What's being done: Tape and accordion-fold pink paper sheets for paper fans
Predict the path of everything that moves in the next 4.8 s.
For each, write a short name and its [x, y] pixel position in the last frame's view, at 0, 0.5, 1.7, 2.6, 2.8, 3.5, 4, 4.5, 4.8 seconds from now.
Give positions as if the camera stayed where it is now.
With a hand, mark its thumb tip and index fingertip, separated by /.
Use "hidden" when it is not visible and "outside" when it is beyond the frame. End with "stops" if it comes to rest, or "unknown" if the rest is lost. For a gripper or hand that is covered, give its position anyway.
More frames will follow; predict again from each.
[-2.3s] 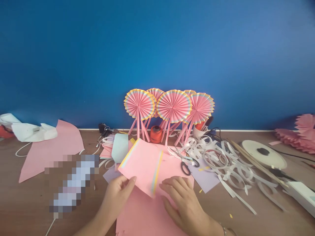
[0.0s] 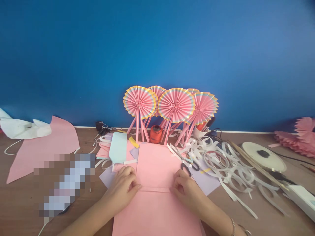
pink paper sheet with yellow and blue striped edges: [156, 168] [156, 168] [155, 166] [163, 180] [168, 182] [158, 169] [154, 170] stops
left hand: [139, 185]/[134, 190] [137, 185]/[139, 185] [124, 180]/[129, 189] [138, 187]/[150, 181] [148, 188]/[158, 183] [150, 194]/[159, 191] [145, 192]/[147, 200] [136, 186]/[139, 191] [135, 185]/[140, 189]
right hand: [177, 187]/[180, 194] [177, 186]/[178, 192] [179, 186]/[174, 191] [182, 202]/[178, 194] [181, 201]/[187, 189] [183, 159]/[171, 151] [171, 195]/[168, 201] [176, 189]/[171, 194] [176, 190]/[171, 195]

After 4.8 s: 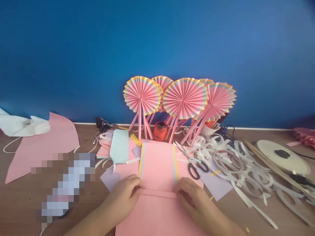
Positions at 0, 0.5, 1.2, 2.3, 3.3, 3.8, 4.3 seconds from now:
left hand: [138, 188]/[143, 193] [137, 189]/[140, 197] [143, 197]/[149, 197] unknown
right hand: [184, 195]/[178, 200] [184, 194]/[175, 195] [182, 200]/[178, 207] [187, 213]/[178, 213] [185, 196]/[179, 203] [184, 194]/[179, 199] [185, 192]/[181, 198]

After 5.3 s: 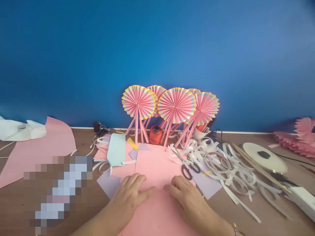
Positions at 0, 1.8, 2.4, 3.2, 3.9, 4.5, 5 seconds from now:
pink paper sheet with yellow and blue striped edges: [154, 172] [134, 183] [106, 154] [152, 177] [155, 176] stops
left hand: [135, 193]/[154, 189] [129, 196]/[125, 198] [97, 185]/[107, 178] [145, 200]/[148, 209] [136, 193]/[140, 199] [135, 190]/[137, 196] [134, 189]/[136, 195]
right hand: [177, 195]/[167, 195] [163, 163]/[159, 165] [179, 147]/[174, 141] [174, 198]/[173, 206] [176, 193]/[173, 200] [176, 191]/[174, 195] [176, 191]/[174, 194]

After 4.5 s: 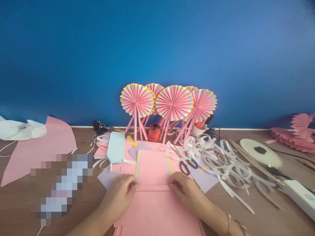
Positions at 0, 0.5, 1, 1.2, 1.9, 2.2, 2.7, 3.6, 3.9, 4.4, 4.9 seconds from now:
pink paper sheet with yellow and blue striped edges: [154, 170] [153, 170] [153, 170] [153, 170] [154, 170] [154, 170] [146, 171] [155, 172] stops
left hand: [135, 185]/[136, 190] [134, 184]/[135, 190] [133, 184]/[136, 191] [134, 183]/[137, 190] [133, 186]/[142, 188] [124, 180]/[133, 187] [149, 182]/[147, 198] [142, 192]/[146, 197] [140, 186]/[148, 190] [138, 182]/[141, 187] [138, 181]/[139, 187]
right hand: [175, 185]/[172, 189] [175, 185]/[172, 189] [176, 185]/[172, 189] [176, 185]/[173, 190] [175, 189]/[169, 193] [177, 188]/[170, 193] [172, 199]/[160, 196] [175, 190]/[172, 197] [176, 188]/[169, 194] [175, 185]/[174, 190] [175, 185]/[173, 188]

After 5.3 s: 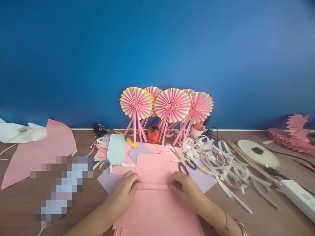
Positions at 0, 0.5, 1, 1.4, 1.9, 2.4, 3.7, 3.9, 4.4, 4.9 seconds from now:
pink paper sheet with yellow and blue striped edges: [154, 172] [153, 171] [154, 172] [150, 173] [145, 163] [150, 175] stops
left hand: [136, 183]/[139, 188] [135, 187]/[152, 183] [128, 187]/[135, 195] [141, 188]/[144, 194] [131, 175]/[133, 176] [148, 189]/[157, 185] [137, 182]/[140, 188] [137, 182]/[140, 187] [137, 183]/[139, 189] [135, 189]/[154, 185]
right hand: [174, 186]/[172, 190] [176, 187]/[164, 185] [178, 193]/[171, 196] [175, 193]/[163, 189] [168, 185]/[162, 170] [167, 197]/[162, 192] [173, 184]/[171, 190] [172, 184]/[170, 189] [173, 185]/[171, 190] [172, 185]/[167, 186]

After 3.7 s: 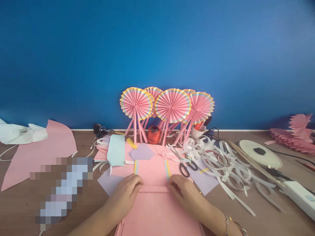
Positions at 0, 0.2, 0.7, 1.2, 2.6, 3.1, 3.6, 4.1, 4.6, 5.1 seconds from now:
pink paper sheet with yellow and blue striped edges: [152, 176] [152, 175] [152, 175] [152, 175] [147, 171] [155, 178] stops
left hand: [138, 184]/[141, 190] [138, 183]/[140, 188] [137, 184]/[139, 191] [135, 190]/[154, 186] [133, 183]/[145, 173] [144, 194]/[157, 187] [138, 187]/[143, 191] [139, 183]/[143, 191] stops
right hand: [174, 186]/[172, 191] [173, 185]/[171, 190] [174, 186]/[172, 191] [173, 186]/[168, 187] [180, 207]/[174, 208] [174, 197]/[166, 199] [178, 190]/[174, 193] [176, 185]/[174, 192] stops

